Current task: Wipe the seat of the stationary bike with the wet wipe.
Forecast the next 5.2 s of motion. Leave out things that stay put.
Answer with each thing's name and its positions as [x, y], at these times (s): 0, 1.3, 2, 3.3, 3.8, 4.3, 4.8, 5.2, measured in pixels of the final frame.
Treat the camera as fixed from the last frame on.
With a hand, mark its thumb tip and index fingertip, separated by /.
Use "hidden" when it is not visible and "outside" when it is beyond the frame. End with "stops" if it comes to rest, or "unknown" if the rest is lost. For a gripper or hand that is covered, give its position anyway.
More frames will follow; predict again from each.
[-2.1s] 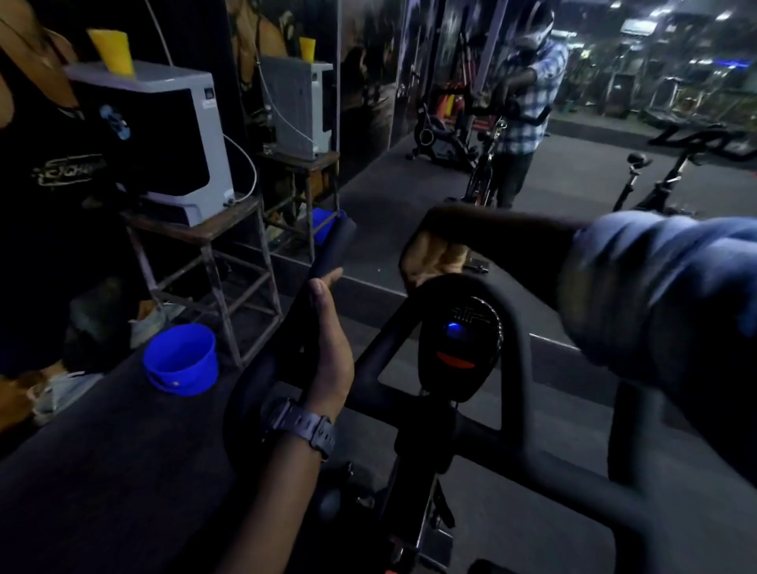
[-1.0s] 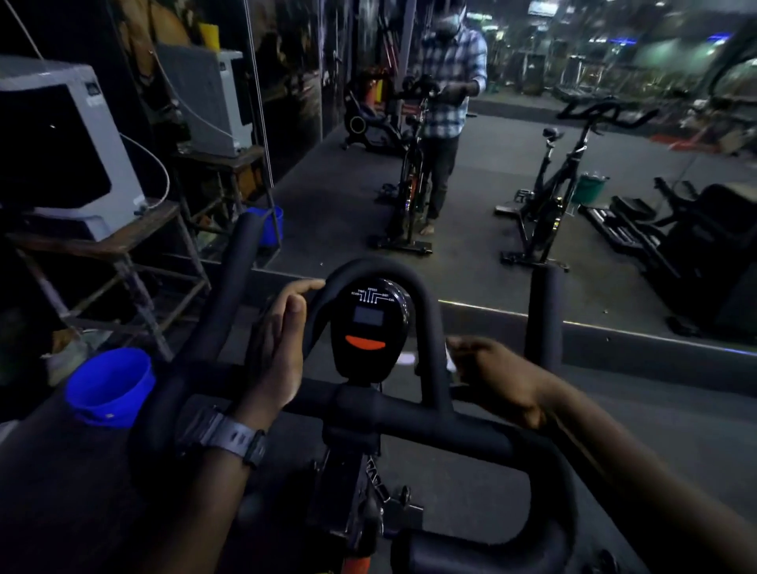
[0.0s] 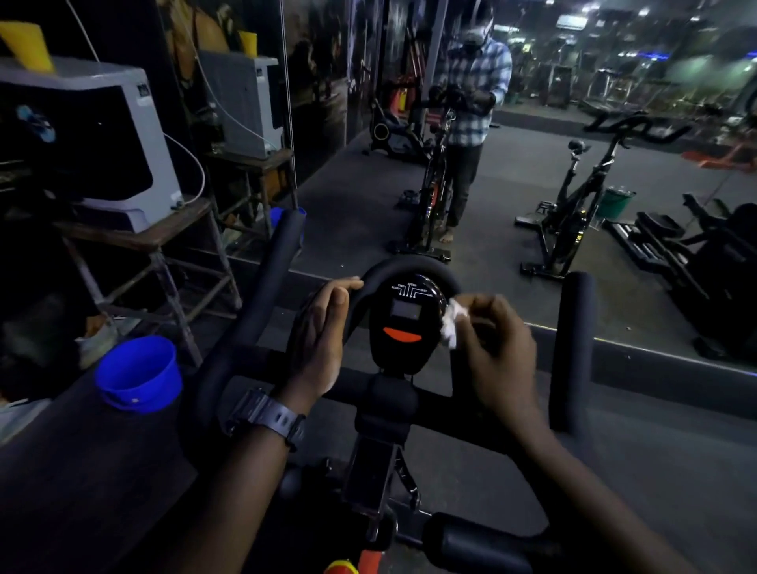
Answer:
white wet wipe: [452, 322] [448, 346] hidden [570, 451] [568, 415] [589, 351] [597, 268] [566, 282]
left hand: [334, 280]/[362, 276] [316, 276]/[349, 273] [402, 316]/[383, 277] [546, 335]/[545, 329] [530, 302]/[557, 310] [581, 309]/[579, 314] [590, 313]/[579, 315] [587, 314]/[572, 318]
right hand: [455, 311]/[453, 309] [400, 376]/[396, 371] [442, 335]/[436, 319] [596, 471]/[571, 453] [582, 413]/[574, 407] [591, 379]/[599, 379] [606, 287]/[593, 288] [574, 290]/[554, 310]

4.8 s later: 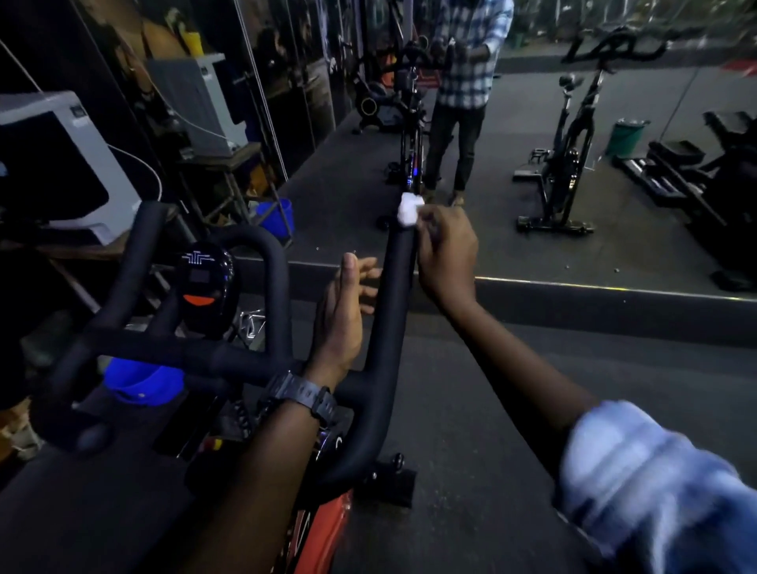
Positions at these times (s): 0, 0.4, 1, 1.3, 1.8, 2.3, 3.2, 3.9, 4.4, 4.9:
white wet wipe: [409, 209] [383, 228] [398, 202] [422, 230] [407, 321] [391, 416] [336, 490] [291, 534] [257, 454] [320, 429]
left hand: [346, 254]/[380, 259] [347, 255]/[382, 263] [344, 255]/[383, 260] [370, 239]/[395, 259] [384, 223]/[395, 255] [399, 242]/[407, 271] [318, 408]/[331, 421] [194, 407]/[263, 429] [197, 395]/[283, 396] [226, 383]/[306, 401]
right hand: [419, 227]/[413, 230] [398, 235]/[372, 258] [408, 205]/[397, 209] [418, 221]/[408, 223] [371, 390]/[361, 398] [379, 383]/[356, 395] [333, 458]/[313, 458] [268, 515]/[288, 506] [270, 482]/[262, 466] [323, 444]/[330, 451]

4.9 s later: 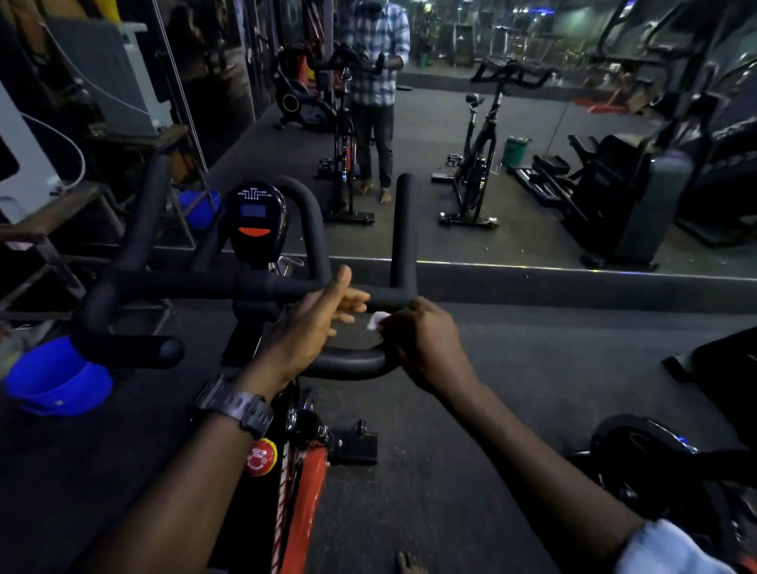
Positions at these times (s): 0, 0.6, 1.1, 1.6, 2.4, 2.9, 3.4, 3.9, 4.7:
white wet wipe: [377, 321] [379, 325] [380, 329] [376, 327] outside outside outside outside outside
left hand: [340, 264]/[374, 294] [342, 244]/[378, 269] [362, 241]/[385, 270] [357, 242]/[374, 264] unknown
right hand: [383, 329]/[385, 338] [329, 376]/[314, 367] [405, 334]/[393, 332] [385, 329]/[397, 333] outside outside unknown

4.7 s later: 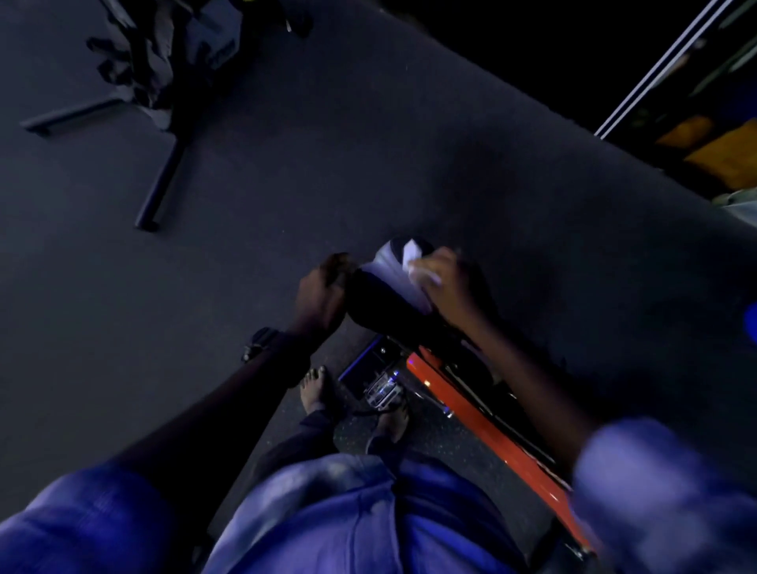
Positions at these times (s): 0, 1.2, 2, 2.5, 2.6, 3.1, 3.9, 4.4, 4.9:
white wet wipe: [414, 260] [409, 345] [325, 280] [372, 258] [363, 264] [425, 251] [499, 398] [503, 420] [487, 368]
left hand: [350, 266]/[354, 266] [349, 303]/[372, 301] [301, 335]/[332, 315] [336, 262]/[361, 276] [347, 259]/[361, 269] [382, 235]/[395, 253] [423, 312]/[395, 288] [418, 314]/[399, 283] [409, 296]/[398, 285]
right hand: [412, 272]/[410, 275] [423, 357]/[424, 348] [345, 305]/[347, 303] [368, 257]/[374, 258] [359, 263]/[369, 264] [381, 233]/[405, 246] [491, 360]/[478, 352] [500, 386]/[499, 381] [471, 358]/[465, 358]

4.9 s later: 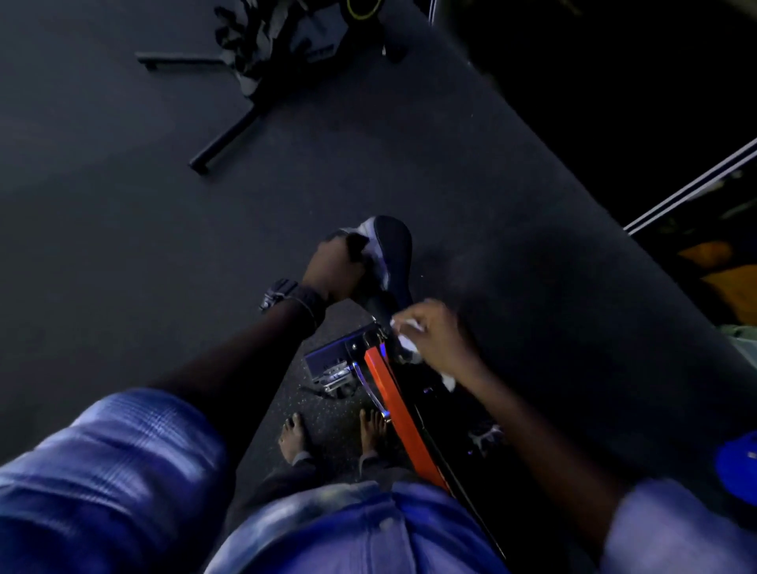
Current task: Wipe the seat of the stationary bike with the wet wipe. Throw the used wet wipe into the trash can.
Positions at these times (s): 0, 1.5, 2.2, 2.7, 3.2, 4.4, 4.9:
white wet wipe: [412, 340] hidden hidden hidden outside outside outside

